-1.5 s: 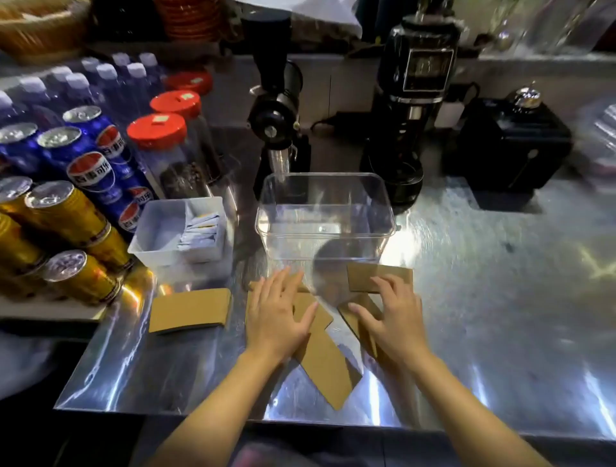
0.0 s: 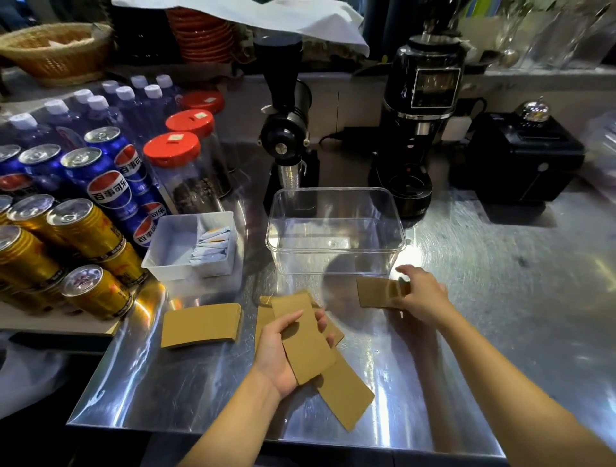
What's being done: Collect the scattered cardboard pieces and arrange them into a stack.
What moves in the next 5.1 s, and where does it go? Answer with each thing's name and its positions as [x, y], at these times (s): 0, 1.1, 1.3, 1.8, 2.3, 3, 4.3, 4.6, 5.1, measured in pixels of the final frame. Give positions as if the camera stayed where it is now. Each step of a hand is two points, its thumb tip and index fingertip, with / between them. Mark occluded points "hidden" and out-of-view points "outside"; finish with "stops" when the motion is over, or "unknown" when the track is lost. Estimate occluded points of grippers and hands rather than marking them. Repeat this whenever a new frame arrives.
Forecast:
brown cardboard sleeve: [303, 337] [315, 348] [325, 368] hidden hidden hidden hidden hidden hidden
brown cardboard sleeve: [382, 293] [339, 307] [334, 310] [306, 360] [260, 340] hidden hidden hidden hidden
brown cardboard sleeve: [344, 390] [344, 390] [344, 390] [344, 390] [321, 367] [315, 344] [285, 358] [285, 354] [300, 413]
brown cardboard sleeve: [328, 325] [328, 325] [328, 325] [328, 325] [328, 325] hidden [335, 335] [319, 312] [314, 354]
left hand: [309, 312]/[327, 308] [337, 323]/[336, 313] [343, 326]/[354, 321] [326, 330]/[339, 321] [261, 306]/[259, 294] [312, 319]/[326, 311] [306, 331]/[295, 298] [294, 321]/[276, 291] [322, 342]/[334, 335]
right hand: [388, 300]/[395, 270] [358, 295]/[359, 278] [351, 289]/[349, 273] [314, 320]/[305, 301] [315, 391]/[336, 345] [320, 321]/[326, 323] [332, 314]/[326, 311] [335, 301]/[334, 289] [314, 318]/[309, 303]

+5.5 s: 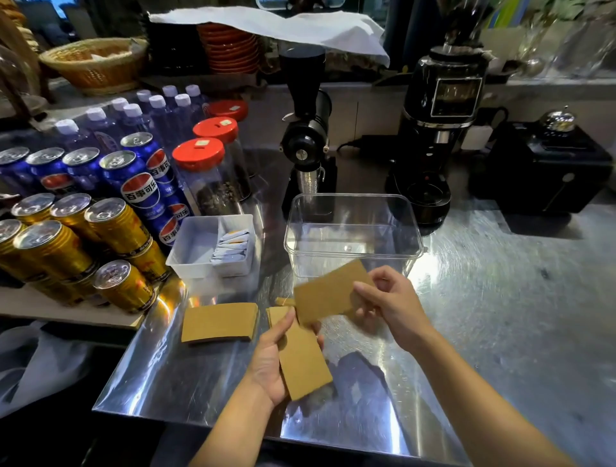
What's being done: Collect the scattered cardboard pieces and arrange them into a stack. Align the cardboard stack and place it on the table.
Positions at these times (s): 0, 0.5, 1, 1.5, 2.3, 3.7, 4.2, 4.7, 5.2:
brown cardboard sleeve: [302, 358] [290, 346] hidden hidden hidden hidden hidden hidden hidden
brown cardboard sleeve: [333, 292] [303, 306] [277, 332] [237, 335] [259, 329] hidden hidden hidden hidden
brown cardboard sleeve: [283, 303] [283, 303] [283, 303] [273, 322] [273, 290] [325, 319] [336, 322] [334, 322] [327, 327]
left hand: [300, 312]/[317, 316] [295, 315]/[292, 306] [277, 308]/[252, 280] [228, 298]/[228, 291] [254, 294]/[247, 284] [324, 329]/[313, 317] [307, 301]/[317, 316] [306, 305]/[322, 320] [312, 340]/[311, 324]
right hand: [352, 286]/[362, 285] [335, 314]/[340, 305] [307, 333]/[316, 337] [267, 346]/[297, 319] [302, 309]/[310, 292] [346, 327]/[354, 315] [357, 309]/[353, 318] [364, 316]/[358, 323] [363, 319]/[357, 326]

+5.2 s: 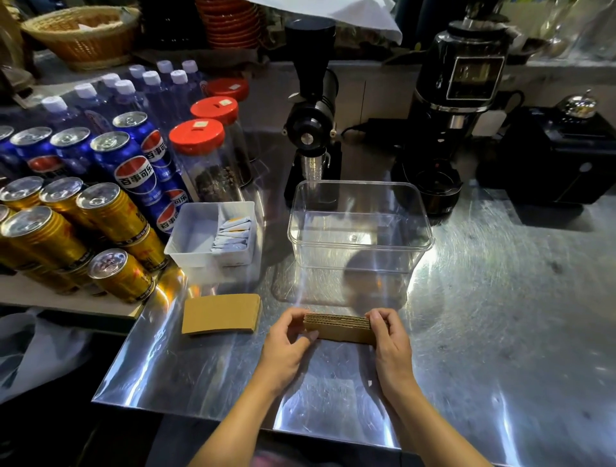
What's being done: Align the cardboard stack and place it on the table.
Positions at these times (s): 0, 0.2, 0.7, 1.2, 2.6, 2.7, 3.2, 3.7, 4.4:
brown cardboard sleeve: [339, 328] [345, 329] [346, 327] [287, 305] hidden hidden hidden hidden hidden
stack of brown cardboard sleeves: [221, 314] [221, 314] [221, 314] [221, 314] [256, 299] [287, 295] [340, 304] [338, 306] [345, 306]
left hand: [316, 333]/[316, 317] [316, 333]/[319, 320] [317, 331]/[317, 315] [253, 309]/[246, 289] [262, 313]/[259, 295] [288, 313]/[281, 288] [331, 305]/[321, 281] [312, 283]/[327, 277] [322, 290]/[332, 300]
right hand: [369, 312]/[363, 320] [373, 323]/[371, 310] [380, 333]/[376, 320] [322, 303]/[318, 296] [287, 314]/[291, 301] [316, 315]/[322, 295] [347, 322]/[363, 293] [371, 285]/[363, 290] [374, 292]/[366, 305]

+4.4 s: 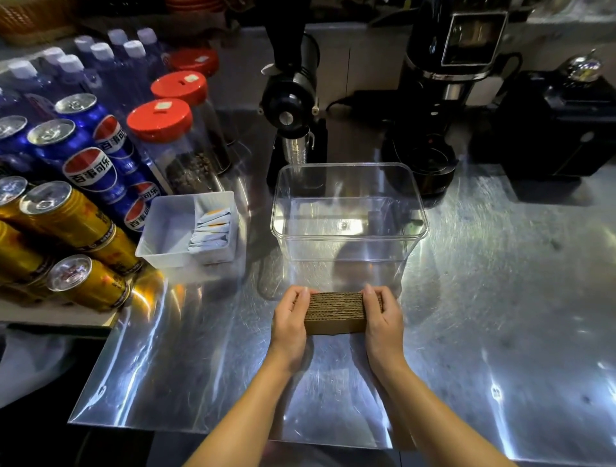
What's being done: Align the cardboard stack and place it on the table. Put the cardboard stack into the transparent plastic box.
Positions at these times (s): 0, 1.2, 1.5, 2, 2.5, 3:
stack of brown cardboard sleeves: [335, 313] [338, 314] [339, 308] [356, 186] [346, 186] [342, 192]
left hand: [311, 288]/[322, 298] [307, 331]/[306, 303] [309, 319]/[306, 294] [323, 197]/[318, 180] [326, 193]/[324, 195] [324, 198]/[317, 198]
right hand: [367, 286]/[358, 301] [368, 330]/[364, 296] [368, 315]/[369, 292] [385, 193]/[390, 177] [373, 195]/[373, 191] [366, 197]/[378, 195]

